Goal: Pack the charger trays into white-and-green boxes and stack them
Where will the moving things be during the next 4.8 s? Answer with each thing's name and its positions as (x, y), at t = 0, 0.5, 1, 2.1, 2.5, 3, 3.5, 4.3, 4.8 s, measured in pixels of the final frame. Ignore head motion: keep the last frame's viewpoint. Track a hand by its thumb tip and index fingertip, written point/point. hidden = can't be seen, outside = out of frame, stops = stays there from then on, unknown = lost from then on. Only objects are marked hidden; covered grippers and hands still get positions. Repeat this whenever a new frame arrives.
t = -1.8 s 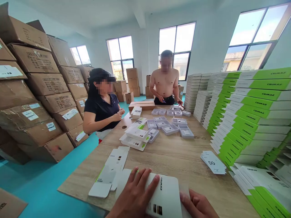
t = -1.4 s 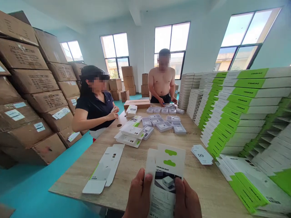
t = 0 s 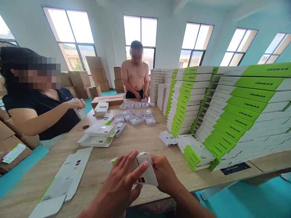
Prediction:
white-and-green box: (143, 170) (144, 171) (139, 168) (133, 174) (133, 173) (132, 171) (131, 165) (119, 149) (126, 147)
small white leaflet: hidden hidden hidden hidden hidden hidden (160, 141) (165, 137) (151, 143)
left hand: (133, 180)/(146, 162) (134, 175)/(140, 181) (131, 172)/(143, 167) (129, 183)/(135, 176) (130, 182)/(134, 173) (128, 182)/(127, 177) (122, 176)/(122, 163) (126, 149)/(124, 146) (122, 151)/(121, 145)
right hand: (140, 164)/(143, 175) (146, 169)/(151, 180) (146, 175)/(141, 170) (142, 172)/(140, 175) (141, 171)/(141, 172) (140, 164)/(151, 166) (140, 170)/(138, 161) (169, 140)/(168, 137) (159, 145)/(153, 138)

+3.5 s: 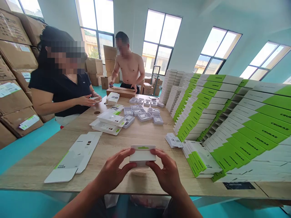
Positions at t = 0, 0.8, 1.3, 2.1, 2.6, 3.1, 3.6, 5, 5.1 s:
white-and-green box: (142, 156) (128, 139) (135, 139) (125, 131) (137, 141) (140, 148) (148, 167) (147, 178) (147, 178)
plastic charger tray: (145, 116) (145, 116) (145, 116) (141, 124) (153, 161) (157, 157) (147, 157) hidden hidden
small white leaflet: (174, 140) (171, 139) (162, 140) hidden hidden hidden hidden hidden hidden
left hand: (133, 163)/(134, 151) (135, 141)/(132, 137) (131, 141)/(131, 136) (125, 134)/(123, 130) (134, 144)/(135, 137) (131, 148)/(137, 142) (147, 175)/(145, 157) (134, 186)/(143, 178) (134, 187)/(141, 177)
right hand: (150, 162)/(150, 153) (175, 142)/(175, 139) (170, 143)/(166, 136) (141, 129)/(139, 125) (160, 175)/(152, 161) (158, 166)/(157, 151) (159, 172)/(165, 151) (157, 190)/(153, 183) (158, 188)/(152, 184)

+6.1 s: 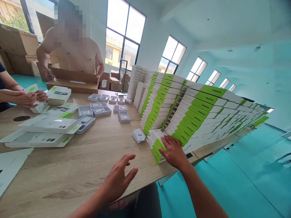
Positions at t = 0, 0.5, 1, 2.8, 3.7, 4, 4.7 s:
white-and-green box: (159, 141) (164, 140) (165, 140) (164, 143) stops
white-and-green box: hidden hidden hidden (74, 136) (81, 149) (83, 154) (93, 151)
small white leaflet: (139, 135) (139, 135) (139, 135) (139, 135) (139, 135) (138, 135) (101, 149)
left hand: (135, 166)/(136, 156) (155, 132)/(155, 134) (154, 134)/(152, 133) (90, 191)/(91, 171) unknown
right hand: (160, 147)/(161, 137) (169, 155)/(169, 161) (163, 155)/(166, 155) (88, 189)/(81, 204) (113, 150)/(109, 145) (137, 140)/(137, 138) (103, 134)/(104, 149)

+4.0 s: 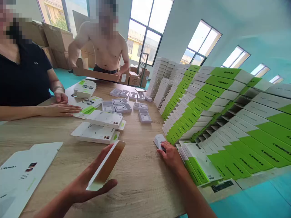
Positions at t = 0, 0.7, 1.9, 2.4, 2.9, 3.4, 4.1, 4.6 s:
white-and-green box: (106, 165) (117, 161) (108, 154) (107, 167) (117, 184) (119, 182) outside outside
plastic charger tray: (145, 116) (145, 116) (138, 135) (122, 172) (136, 184) (121, 170) (131, 208) hidden
small white leaflet: (160, 141) (127, 168) hidden hidden hidden hidden hidden hidden
left hand: (114, 178)/(113, 145) (111, 180)/(114, 144) (106, 161)/(109, 149) (100, 172)/(108, 160) (100, 189)/(117, 179) (110, 194)/(122, 180) outside outside
right hand: (159, 148)/(159, 145) (132, 150)/(131, 168) (129, 160)/(126, 148) (124, 200)/(117, 170) (142, 216)/(138, 184) outside/(146, 168) outside outside

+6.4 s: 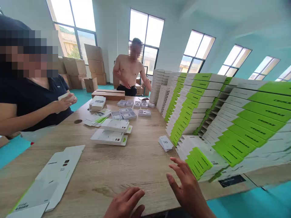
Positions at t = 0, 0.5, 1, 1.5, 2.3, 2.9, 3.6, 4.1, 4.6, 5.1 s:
white-and-green box: (115, 125) (124, 125) (114, 170) (129, 171) (115, 148) (122, 160) (130, 174) (145, 189) (142, 201) (142, 207)
plastic charger tray: hidden (122, 125) (122, 125) (122, 125) (122, 125) (146, 163) (156, 182) (143, 177) (142, 196) hidden
small white leaflet: (165, 143) (165, 143) (164, 141) (159, 153) hidden hidden hidden hidden hidden hidden
left hand: (139, 202)/(145, 193) (122, 131)/(130, 119) (127, 148)/(124, 149) (117, 171)/(140, 157) (113, 165)/(121, 144) (114, 178)/(123, 146) (120, 193)/(136, 158) (143, 213)/(149, 189) (126, 217)/(133, 200) outside
right hand: (170, 173)/(169, 166) (151, 168)/(147, 168) (164, 146)/(162, 146) (166, 150)/(163, 157) (128, 134)/(125, 132) (151, 173)/(149, 165) (169, 205)/(156, 172) (153, 196)/(160, 159) (152, 215)/(148, 201) outside

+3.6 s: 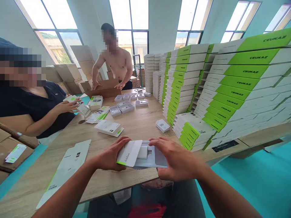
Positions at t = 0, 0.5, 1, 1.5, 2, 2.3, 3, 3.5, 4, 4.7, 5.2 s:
white-and-green box: (130, 153) (139, 160) (138, 169) (136, 173) (135, 170) (137, 170) (193, 119) (197, 122) stops
white-and-green box: (109, 128) (109, 128) (109, 128) (109, 128) (109, 128) (109, 128) (109, 128) (113, 126) (110, 148) (111, 144) (112, 140)
plastic charger tray: (150, 155) (139, 154) (140, 167) hidden hidden hidden hidden hidden hidden hidden hidden
small white leaflet: (163, 125) (163, 125) (163, 125) (163, 125) (163, 125) (163, 125) (163, 125) (163, 125) (160, 124) (141, 137) hidden
left hand: (123, 168)/(132, 141) (136, 175)/(144, 161) (128, 182)/(131, 169) (129, 187)/(128, 180) (126, 176)/(131, 170) (131, 183)/(128, 168) (150, 173)/(156, 165) (109, 133)/(119, 121) (100, 146)/(120, 148) (114, 156)/(117, 132) (113, 155)/(115, 129)
right hand: (158, 168)/(146, 146) (145, 163)/(149, 136) (145, 176)/(141, 168) (142, 182)/(143, 178) (142, 173)/(142, 173) (147, 172)/(145, 173) (194, 132)/(195, 123) (154, 155)/(150, 151) (162, 123)/(164, 121) (143, 139)/(143, 138) (121, 128)/(122, 129)

